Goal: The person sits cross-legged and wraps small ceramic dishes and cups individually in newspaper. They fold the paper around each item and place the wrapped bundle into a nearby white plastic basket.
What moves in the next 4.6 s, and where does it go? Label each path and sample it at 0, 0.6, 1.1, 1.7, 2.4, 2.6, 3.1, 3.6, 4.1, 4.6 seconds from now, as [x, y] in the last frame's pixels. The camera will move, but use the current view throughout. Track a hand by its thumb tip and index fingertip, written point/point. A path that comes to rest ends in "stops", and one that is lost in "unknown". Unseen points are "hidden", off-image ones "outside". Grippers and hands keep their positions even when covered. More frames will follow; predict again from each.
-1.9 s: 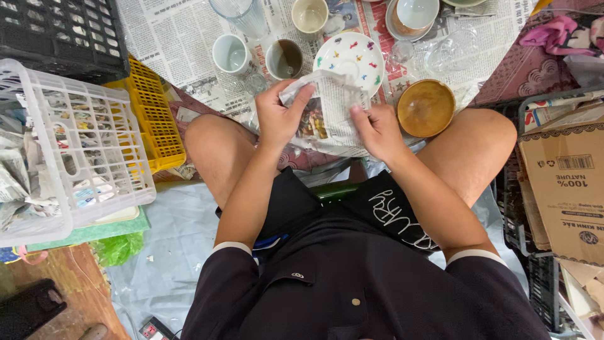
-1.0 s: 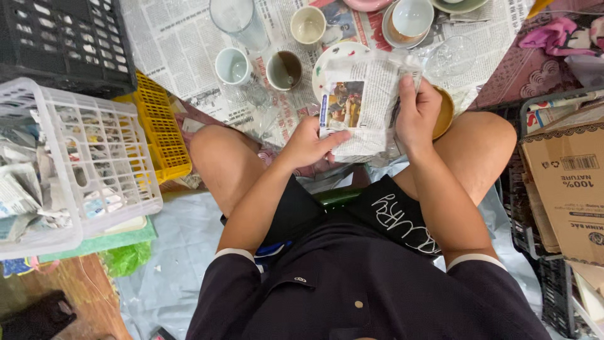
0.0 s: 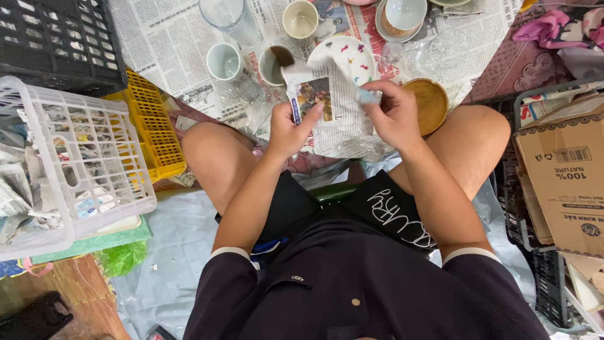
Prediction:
newspaper sheet with colour photo: [332, 106] [335, 123] [332, 121] [341, 127] [345, 129] [342, 134] [347, 132] [341, 140] [330, 108] [333, 121]
left hand: [320, 108]/[318, 116] [302, 119]/[316, 106] [290, 112]/[309, 107] [331, 131]/[328, 117] [337, 131]/[325, 130] [332, 125]/[331, 119] [335, 124]/[324, 126] [331, 139]/[322, 129] [325, 109]/[325, 102] [320, 113]/[317, 106]
right hand: [362, 99]/[364, 92] [362, 103]/[360, 93] [380, 108]/[368, 106] [354, 127]/[365, 83] [370, 100]/[367, 101] [362, 105]/[360, 106] [368, 97]/[363, 98] [360, 106]/[356, 104] [341, 118]/[343, 102] [353, 107]/[350, 102]

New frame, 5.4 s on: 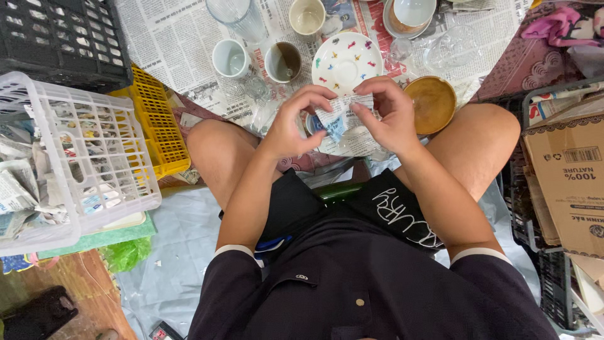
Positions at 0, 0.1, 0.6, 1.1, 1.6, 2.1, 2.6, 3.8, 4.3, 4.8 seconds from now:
newspaper sheet with colour photo: [340, 114] [340, 112] [341, 124] [342, 125] [339, 140] [337, 109] [337, 114] [336, 121] [343, 109] [337, 106]
left hand: [322, 131]/[327, 111] [328, 128]/[329, 102] [328, 117]/[327, 108] [323, 118]/[325, 116] [332, 132]/[330, 126] [323, 114]/[321, 105] [313, 117]/[325, 115] [326, 116]/[333, 108] [335, 122]/[330, 125] [331, 115]/[324, 111]
right hand: [354, 109]/[361, 94] [354, 110]/[362, 88] [355, 106]/[352, 102] [356, 105]/[354, 100] [347, 120]/[343, 115] [346, 113]/[344, 107] [360, 112]/[347, 109] [346, 109]/[344, 102] [355, 101]/[355, 96] [343, 116]/[344, 97]

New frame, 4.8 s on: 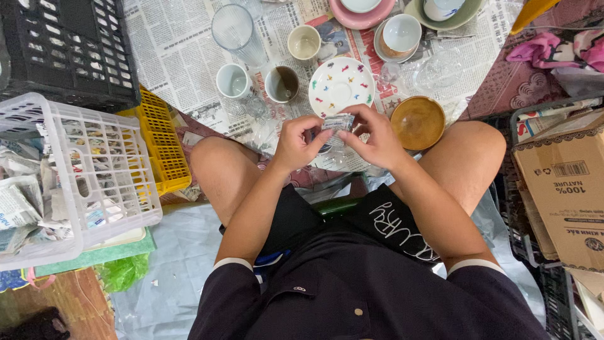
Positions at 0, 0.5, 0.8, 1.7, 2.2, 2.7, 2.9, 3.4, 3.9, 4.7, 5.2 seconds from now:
left hand: [331, 132]/[325, 129] [324, 132]/[330, 123] [318, 134]/[328, 132] [330, 131]/[331, 125] [332, 132]/[332, 126] [334, 136]/[333, 125] [333, 134]/[335, 123] [325, 138]/[334, 133] [327, 134]/[332, 123] stops
right hand: [343, 134]/[343, 116] [349, 130]/[344, 121] [354, 132]/[344, 132] [344, 131]/[345, 116] [342, 130]/[343, 125] [342, 130]/[347, 122] [343, 128]/[349, 120] [339, 138]/[338, 125] [343, 135]/[344, 126] [338, 139]/[339, 133] [339, 140]/[350, 144]

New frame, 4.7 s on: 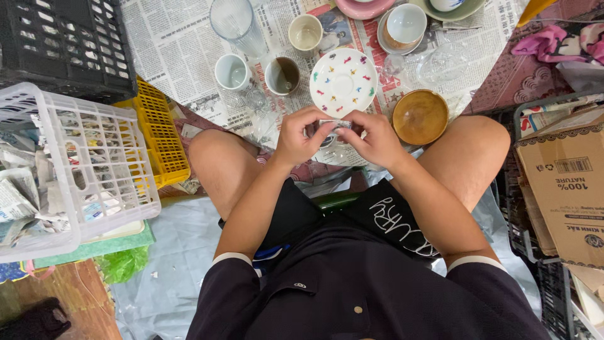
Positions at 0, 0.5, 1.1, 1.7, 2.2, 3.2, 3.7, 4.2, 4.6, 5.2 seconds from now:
newspaper sheet with colour photo: [339, 126] [339, 128] [338, 128] [341, 130] [340, 128] [312, 143] [11, 313] hidden hidden hidden
left hand: [331, 125]/[331, 121] [332, 126]/[329, 129] [340, 138]/[326, 139] [339, 134]/[331, 138] [330, 124]/[327, 127] [302, 150]/[296, 150] [4, 310]/[3, 307] [128, 199]/[85, 175] [301, 109]/[299, 73] [320, 78]/[316, 37]
right hand: [340, 133]/[341, 127] [341, 134]/[352, 138] [344, 132]/[348, 135] [349, 125]/[353, 132] [350, 121]/[353, 131] [338, 144]/[331, 136] [248, 224]/[236, 212] [251, 206]/[237, 197] [324, 136]/[315, 107] outside

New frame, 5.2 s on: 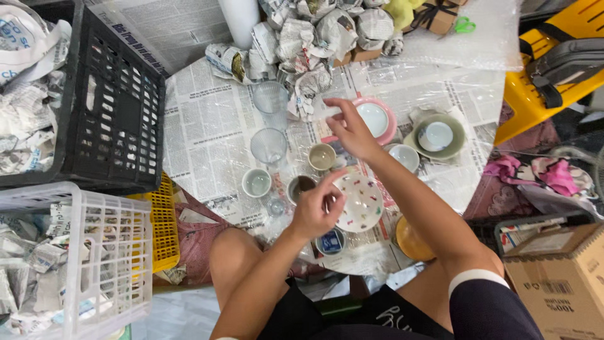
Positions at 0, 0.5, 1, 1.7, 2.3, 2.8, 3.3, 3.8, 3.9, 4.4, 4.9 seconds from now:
crumpled newspaper sheet with blue headline: [294, 40] [294, 40] [294, 40] [287, 38] [292, 53] [311, 88] [340, 190] [336, 195] [338, 198] [340, 189] [317, 191]
small newspaper scrap: hidden hidden hidden hidden hidden hidden hidden hidden hidden [385, 180] [414, 190]
left hand: [343, 197]/[342, 168] [336, 198]/[339, 168] [336, 202]/[340, 171] [332, 197]/[339, 179] [331, 200]/[337, 172] [332, 191]/[329, 165] [341, 213]/[348, 194] [314, 188]/[343, 185] [318, 192]/[346, 187] [326, 197]/[329, 173] [293, 179]/[318, 167]
right hand: [328, 122]/[326, 102] [301, 102]/[304, 73] [302, 60]/[290, 39] [283, 61]/[279, 38] [294, 55]/[294, 42] [332, 117]/[329, 101] [367, 242]/[375, 225] [382, 214]/[379, 200] [378, 206]/[376, 207] [404, 189]/[404, 185] [431, 176]/[428, 173]

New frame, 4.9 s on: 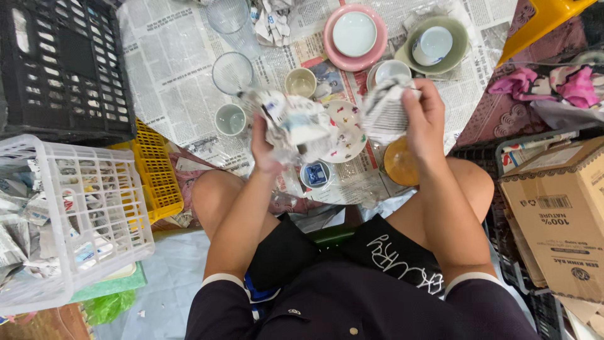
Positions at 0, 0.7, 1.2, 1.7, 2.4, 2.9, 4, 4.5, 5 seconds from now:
crumpled newspaper sheet with blue headline: [294, 126] [286, 168] [316, 166] [310, 155] [329, 130] [332, 124] [327, 160] [328, 177] [321, 179]
small newspaper scrap: [388, 110] [336, 133] [336, 118] stops
left hand: [256, 113]/[283, 97] [294, 127]/[294, 112] [306, 133]/[311, 126] [273, 119]/[290, 108] [318, 140]/[318, 125] [308, 139]/[306, 123] [290, 134]/[292, 136] [319, 170]/[317, 147] [326, 156]/[318, 145]
right hand: [406, 91]/[403, 88] [352, 122]/[356, 111] [327, 163]/[327, 137] [349, 142]/[344, 140] [359, 124]/[369, 98] [367, 110]/[369, 101] [357, 139]/[361, 125] [354, 160]/[347, 121] [330, 170]/[335, 126]

